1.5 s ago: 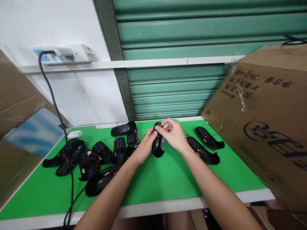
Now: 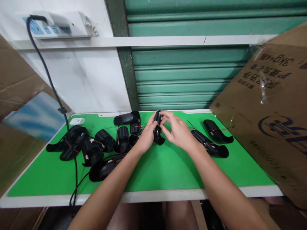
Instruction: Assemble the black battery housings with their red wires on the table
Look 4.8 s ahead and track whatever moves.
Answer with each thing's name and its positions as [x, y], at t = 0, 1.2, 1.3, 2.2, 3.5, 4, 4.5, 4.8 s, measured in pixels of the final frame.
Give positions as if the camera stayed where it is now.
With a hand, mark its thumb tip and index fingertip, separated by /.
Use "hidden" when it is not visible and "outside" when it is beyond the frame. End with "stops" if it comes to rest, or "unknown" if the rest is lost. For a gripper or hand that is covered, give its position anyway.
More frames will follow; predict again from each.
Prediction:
black battery housing with red wire: [158, 128] [158, 127] [159, 127] [161, 130] [204, 162] hidden hidden hidden
left hand: [157, 120]/[158, 111] [161, 129]/[160, 112] [161, 126]/[159, 111] [160, 127]/[159, 113] [181, 157]/[188, 135] [186, 165]/[188, 155] [181, 161]/[187, 155] [182, 186]/[184, 188]
right hand: [162, 125]/[157, 113] [161, 127]/[156, 128] [162, 127]/[155, 126] [162, 128]/[159, 106] [215, 157]/[208, 135] unknown

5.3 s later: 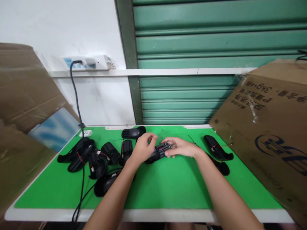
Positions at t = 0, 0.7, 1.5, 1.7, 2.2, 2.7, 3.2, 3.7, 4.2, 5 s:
black battery housing with red wire: [158, 153] [157, 145] [164, 148] [162, 144] [160, 142] [161, 145] stops
left hand: [156, 136]/[158, 139] [160, 135]/[161, 133] [169, 153]/[162, 130] [163, 147]/[159, 128] [163, 144]/[155, 126] [165, 147]/[160, 128] [164, 146]/[158, 129] [165, 146]/[158, 130] [165, 147]/[158, 130] [164, 148]/[159, 131]
right hand: [164, 154]/[161, 146] [166, 142]/[166, 136] [164, 137]/[163, 136] [165, 137]/[161, 136] [164, 142]/[160, 134] [165, 143]/[161, 134] [164, 143]/[162, 140] [165, 143]/[163, 142] [165, 144]/[165, 141] [166, 145]/[168, 141]

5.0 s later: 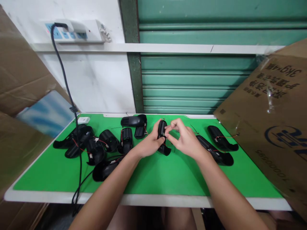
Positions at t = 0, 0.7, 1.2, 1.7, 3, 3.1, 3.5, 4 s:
right hand: [168, 134]/[171, 129] [168, 133]/[169, 131] [167, 133]/[166, 136] [166, 134]/[164, 138] [168, 133]/[167, 111] stops

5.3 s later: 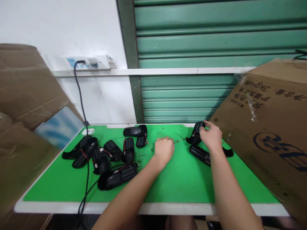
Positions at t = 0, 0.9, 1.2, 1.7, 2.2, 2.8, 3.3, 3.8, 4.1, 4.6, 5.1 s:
black battery housing with red wire: [133, 132] [131, 132] [131, 122] [177, 127] [163, 132] [159, 134] [164, 150] [163, 145] [157, 139] [153, 137] [154, 138]
left hand: [171, 144]/[171, 145] [165, 148]/[167, 146] [166, 152]/[163, 148] [166, 140]/[170, 142] [161, 131]/[168, 134] [162, 139]/[164, 126] [162, 145]/[170, 136] [163, 135]/[167, 134] [157, 130]/[160, 127] [151, 128]/[154, 126] [154, 129]/[156, 128]
right hand: [201, 127]/[201, 122] [133, 137]/[126, 127] [133, 123]/[130, 121] [177, 120]/[170, 127] [176, 120]/[176, 118] [169, 131]/[168, 127] [174, 133]/[172, 130] [165, 125]/[166, 121] [158, 128]/[162, 128] [156, 133]/[154, 135] [157, 135]/[154, 125]

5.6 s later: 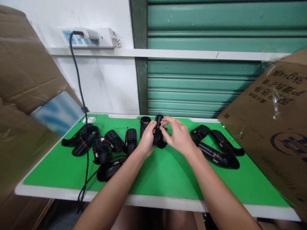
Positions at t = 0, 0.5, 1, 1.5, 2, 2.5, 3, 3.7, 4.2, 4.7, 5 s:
black battery housing with red wire: [159, 131] [160, 131] [159, 130] [159, 130] [159, 131] [159, 130] [164, 129] [165, 131] [166, 132] [189, 133] [191, 142]
left hand: [158, 121]/[160, 120] [159, 125]/[163, 119] [157, 122]/[160, 117] [157, 123]/[160, 117] [156, 123]/[160, 118] [158, 124]/[160, 116] [163, 126]/[162, 112] [165, 129]/[164, 115] [166, 128]/[165, 115] [177, 141]/[177, 132] [170, 142]/[169, 140]
right hand: [163, 128]/[160, 121] [164, 130]/[159, 131] [163, 128]/[164, 123] [163, 129]/[165, 128] [164, 130]/[166, 129] [163, 130]/[163, 133] [167, 127]/[167, 109] [164, 130]/[164, 111] [167, 129]/[163, 112] [189, 124]/[185, 119] [188, 129]/[189, 131]

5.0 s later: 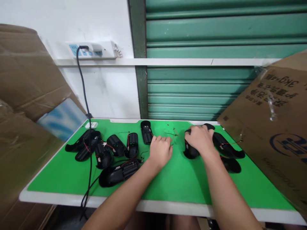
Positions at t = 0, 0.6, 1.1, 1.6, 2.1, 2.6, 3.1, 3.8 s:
black battery housing with red wire: [191, 144] [197, 142] stops
black battery housing with red wire: [147, 132] [147, 132] [146, 117] [167, 138] [172, 137] [170, 137] [169, 138] [167, 137]
left hand: [171, 146]/[170, 143] [175, 150]/[173, 140] [180, 156]/[183, 152] [157, 124]/[170, 135] [173, 135]/[173, 129] [172, 130]/[170, 129] [171, 131]/[170, 130] [174, 135]/[169, 130]
right hand: [188, 132]/[189, 134] [160, 126]/[158, 119] [144, 126]/[149, 117] [171, 143]/[160, 131] [173, 125]/[173, 123] [173, 126]/[173, 127] [174, 127]/[171, 127] [174, 129]/[172, 131]

